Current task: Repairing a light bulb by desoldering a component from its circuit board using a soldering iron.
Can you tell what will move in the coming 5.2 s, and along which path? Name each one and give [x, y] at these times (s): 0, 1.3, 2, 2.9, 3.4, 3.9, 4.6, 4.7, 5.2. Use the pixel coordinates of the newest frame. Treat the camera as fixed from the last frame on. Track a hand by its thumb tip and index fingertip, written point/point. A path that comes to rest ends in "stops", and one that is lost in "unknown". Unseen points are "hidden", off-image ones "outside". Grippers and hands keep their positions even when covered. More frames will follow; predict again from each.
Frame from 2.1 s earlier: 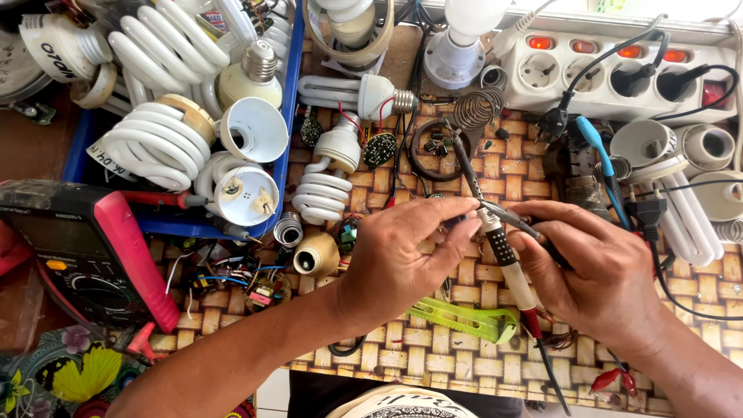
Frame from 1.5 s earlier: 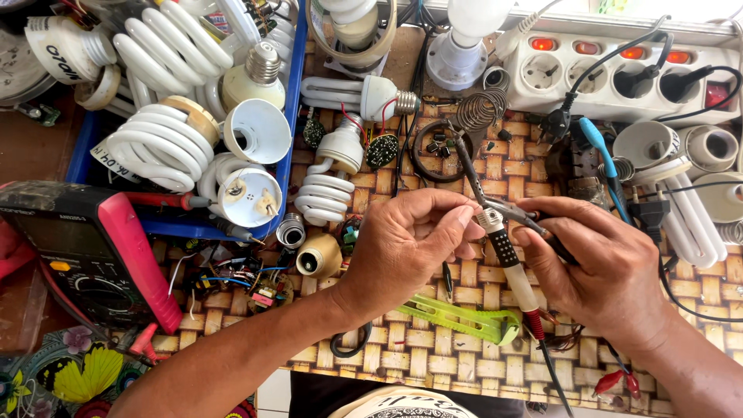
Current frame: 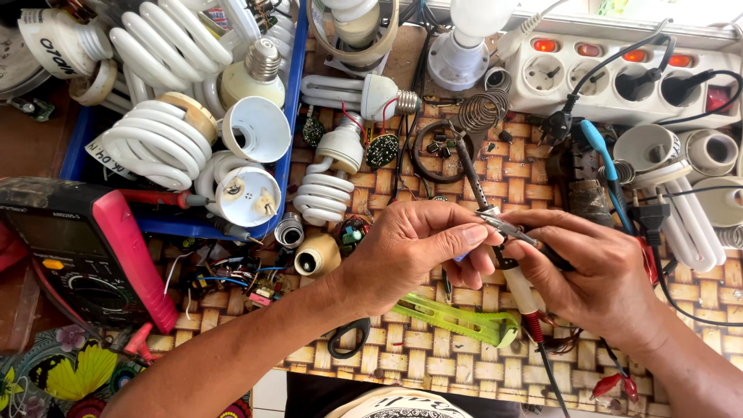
black-handled pliers: [529, 242] [543, 231] [559, 223] [532, 253] [530, 246] [532, 259] [517, 236] stops
small blue component with wire leads: [462, 254] hidden [451, 238] [456, 260] [462, 259] [468, 274] [443, 233] stops
left hand: [482, 232]/[498, 243] [471, 214]/[484, 221] [467, 210]/[482, 220] [475, 238]/[486, 256] [480, 237]/[494, 247] [483, 252]/[495, 267] [470, 226]/[478, 218] [469, 228]/[473, 232] [468, 228]/[473, 219]
right hand: [512, 248]/[529, 263] [527, 230]/[530, 240] [541, 227]/[526, 243] [517, 260]/[505, 257] [521, 254]/[535, 268] [527, 265]/[541, 273] [512, 247]/[533, 258] [510, 251]/[533, 268] [510, 250]/[531, 270]

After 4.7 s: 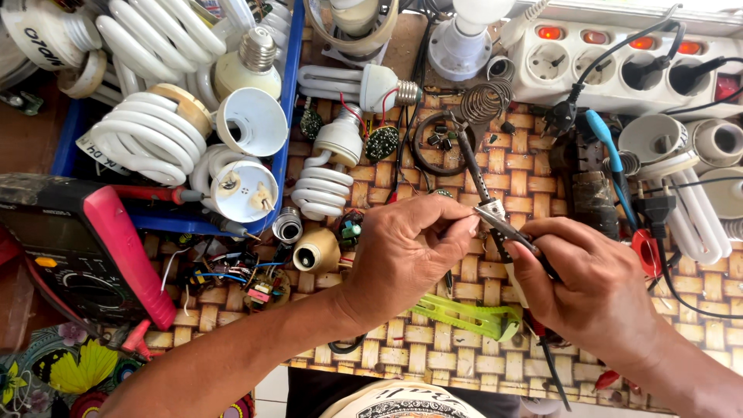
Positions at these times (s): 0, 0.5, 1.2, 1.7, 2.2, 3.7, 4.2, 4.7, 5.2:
black-handled pliers: [518, 237] [520, 236] [527, 232] [538, 241] [529, 247] [531, 242] [534, 234] [522, 232] [540, 228]
small blue component with wire leads: [445, 229] [443, 232] [458, 245] [457, 256] [454, 266] [462, 259] [442, 227] hidden hidden
left hand: [472, 223]/[475, 227] [470, 224]/[475, 214] [476, 216]/[485, 228] [475, 228]/[486, 247] [477, 238]/[484, 260] [485, 236]/[496, 246] [476, 223]/[482, 199] [475, 225]/[476, 196] [479, 226]/[483, 223]
right hand: [513, 246]/[536, 263] [512, 245]/[534, 266] [511, 239]/[513, 240] [522, 252]/[509, 249] [523, 260]/[527, 250] [523, 247]/[543, 252] [523, 240]/[532, 249] [516, 244]/[536, 259] [526, 234]/[528, 251]

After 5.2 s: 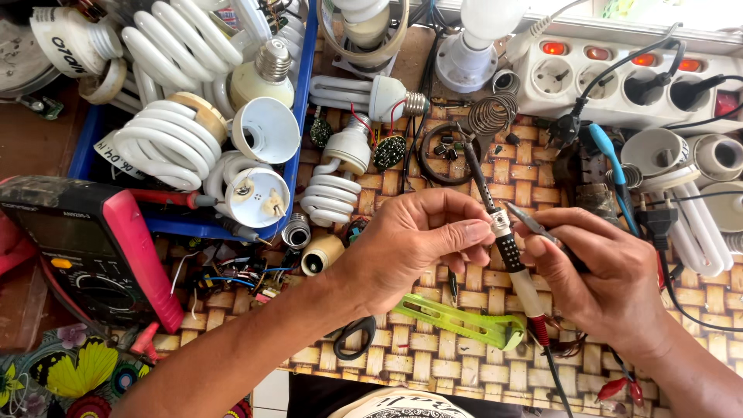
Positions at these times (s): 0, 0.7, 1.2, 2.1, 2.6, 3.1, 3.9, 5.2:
black-handled pliers: [546, 236] [536, 236] [532, 245] [536, 244] [538, 243] [529, 246] [543, 240] [543, 240]
left hand: [486, 233]/[490, 229] [478, 221]/[490, 219] [482, 237]/[496, 236] [485, 236]/[499, 236] [489, 239]/[497, 244] [488, 242]/[498, 244] [509, 255]/[512, 240] [511, 205]/[509, 187]
right hand: [533, 241]/[534, 258] [521, 240]/[525, 247] [526, 253]/[545, 268] [529, 249]/[550, 263] [524, 250]/[532, 255] [522, 255]/[539, 264] [537, 239]/[567, 236] [583, 214]/[600, 183]

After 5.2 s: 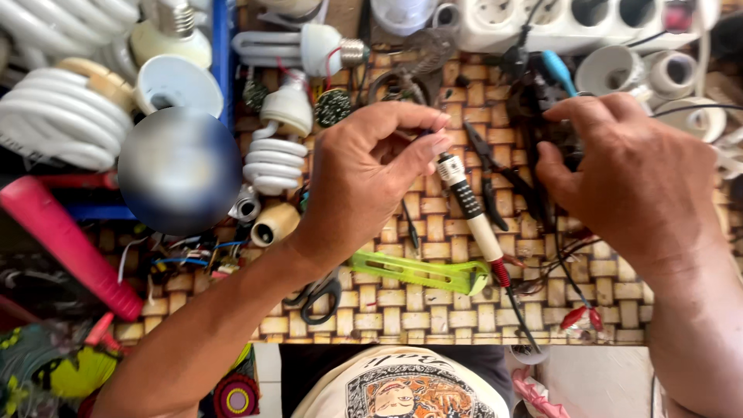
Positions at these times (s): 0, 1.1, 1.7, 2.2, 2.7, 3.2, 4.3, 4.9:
small blue component with wire leads: [423, 136] [429, 157] [495, 161] [579, 144] hidden hidden [431, 145] [451, 129]
lime-green utility knife: [420, 272] [420, 272] [420, 272] [420, 272] [420, 272] [420, 272] [414, 262] [525, 150]
left hand: [445, 143]/[442, 124] [450, 158]/[451, 147] [510, 168]/[512, 160] [577, 157]/[580, 145] [603, 135]/[604, 130] [562, 135]/[560, 126] [440, 159]/[437, 148] [450, 145]/[457, 118]
right hand: [534, 149]/[549, 115] [539, 143]/[559, 98] [549, 128]/[576, 108] [642, 85]/[655, 79] [677, 94]/[684, 96] [606, 87]/[620, 86] [405, 279]/[398, 242] [532, 175]/[507, 148]

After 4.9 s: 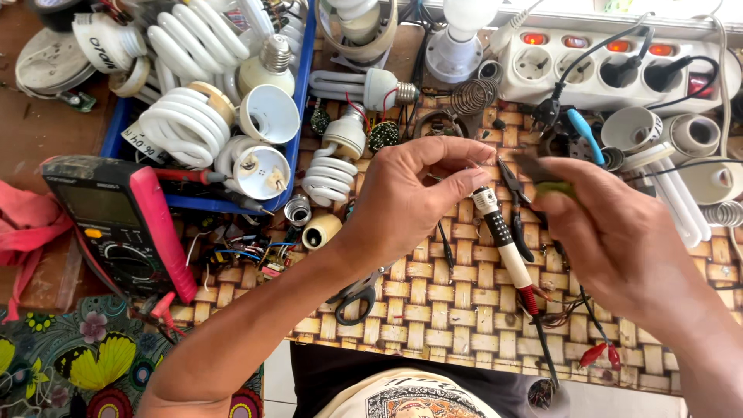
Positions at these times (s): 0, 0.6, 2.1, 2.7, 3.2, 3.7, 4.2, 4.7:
small blue component with wire leads: [488, 163] hidden [495, 208] [494, 209] [492, 209] [492, 229] [498, 221] [496, 221]
lime-green utility knife: [553, 188] [544, 198] [540, 178] hidden hidden [521, 216] hidden hidden
left hand: [487, 176]/[493, 154] [500, 205]/[504, 183] [496, 219]/[504, 197] [496, 219]/[506, 201] [496, 221]/[505, 196] [496, 219]/[511, 197] [498, 229]/[509, 210] [496, 229]/[504, 210]
right hand: [557, 209]/[536, 185] [557, 181]/[547, 186] [543, 190]/[534, 194] [535, 205]/[524, 203] [544, 199]/[534, 203] [524, 211]/[527, 208] [551, 184]/[547, 184] [529, 202]/[521, 210]

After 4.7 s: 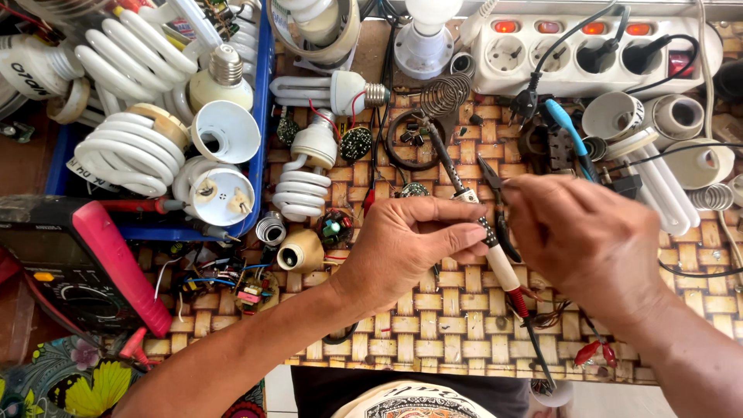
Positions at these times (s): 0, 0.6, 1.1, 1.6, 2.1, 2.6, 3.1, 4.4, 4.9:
lime-green utility knife: hidden hidden [521, 178] hidden hidden hidden [514, 191] hidden [510, 198]
right hand: [508, 202]/[500, 212] [522, 183]/[518, 183] [529, 193]/[514, 209] [509, 210]/[499, 210] [505, 215]/[501, 212] [514, 220]/[503, 216] [513, 195]/[509, 201] [490, 217]/[489, 212] [523, 201]/[516, 198]

